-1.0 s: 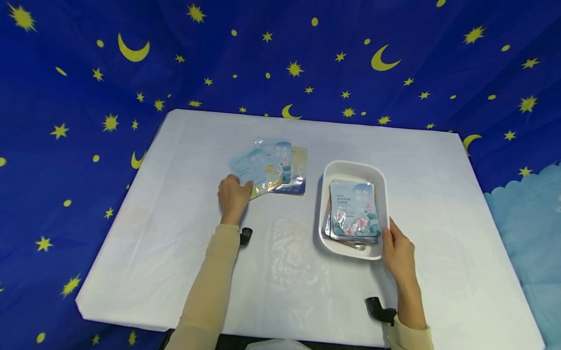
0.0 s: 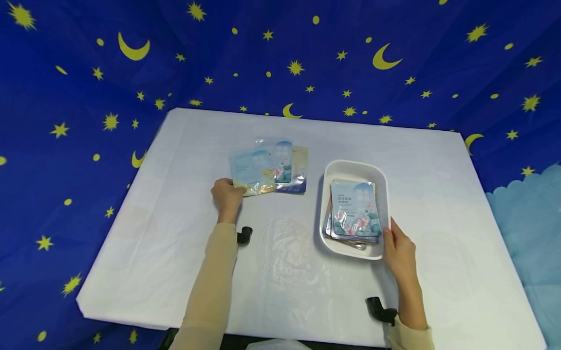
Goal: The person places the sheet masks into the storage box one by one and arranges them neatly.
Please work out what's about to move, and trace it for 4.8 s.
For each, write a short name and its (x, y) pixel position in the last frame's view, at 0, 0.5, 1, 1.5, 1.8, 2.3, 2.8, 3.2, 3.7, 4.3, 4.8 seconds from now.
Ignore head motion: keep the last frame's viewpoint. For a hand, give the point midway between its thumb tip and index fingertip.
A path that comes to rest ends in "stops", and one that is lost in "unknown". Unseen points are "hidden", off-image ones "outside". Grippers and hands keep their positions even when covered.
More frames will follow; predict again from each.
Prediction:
light blue and yellow sheet mask packet: (253, 171) (253, 171) (258, 164) (299, 163) (332, 178) (354, 205) (358, 209) (356, 216) stops
left hand: (236, 186) (236, 182) (240, 176) (279, 176) (312, 188) (342, 207) (345, 216) (322, 192) (263, 161) (258, 172) (258, 176)

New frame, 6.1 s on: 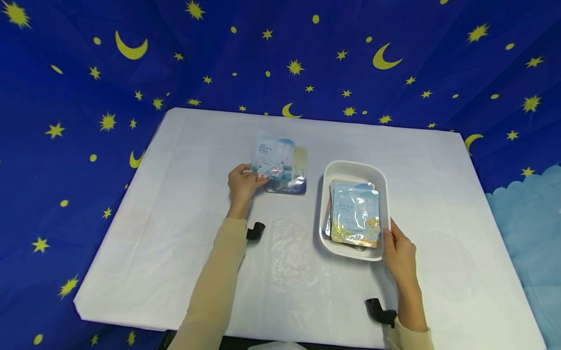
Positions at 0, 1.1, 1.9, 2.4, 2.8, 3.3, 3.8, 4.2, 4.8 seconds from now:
blue lotus-print sheet mask packet: (273, 157) (349, 194) (357, 218) stops
left hand: (254, 169) (330, 200) (340, 215) (322, 198) (281, 171) (276, 181) (271, 181) stops

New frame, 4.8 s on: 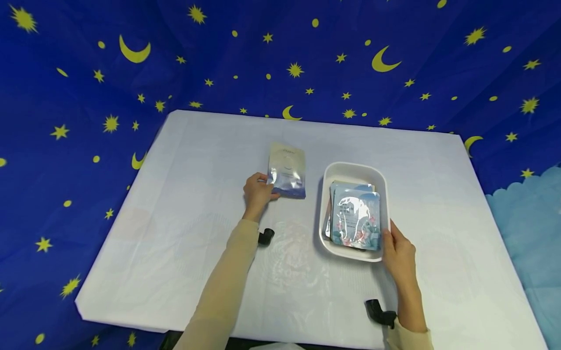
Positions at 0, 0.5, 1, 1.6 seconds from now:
cream and purple sheet mask packet: (287, 171) (288, 158) (317, 162) (348, 198)
left hand: (270, 183) (271, 176) (297, 181) (331, 208)

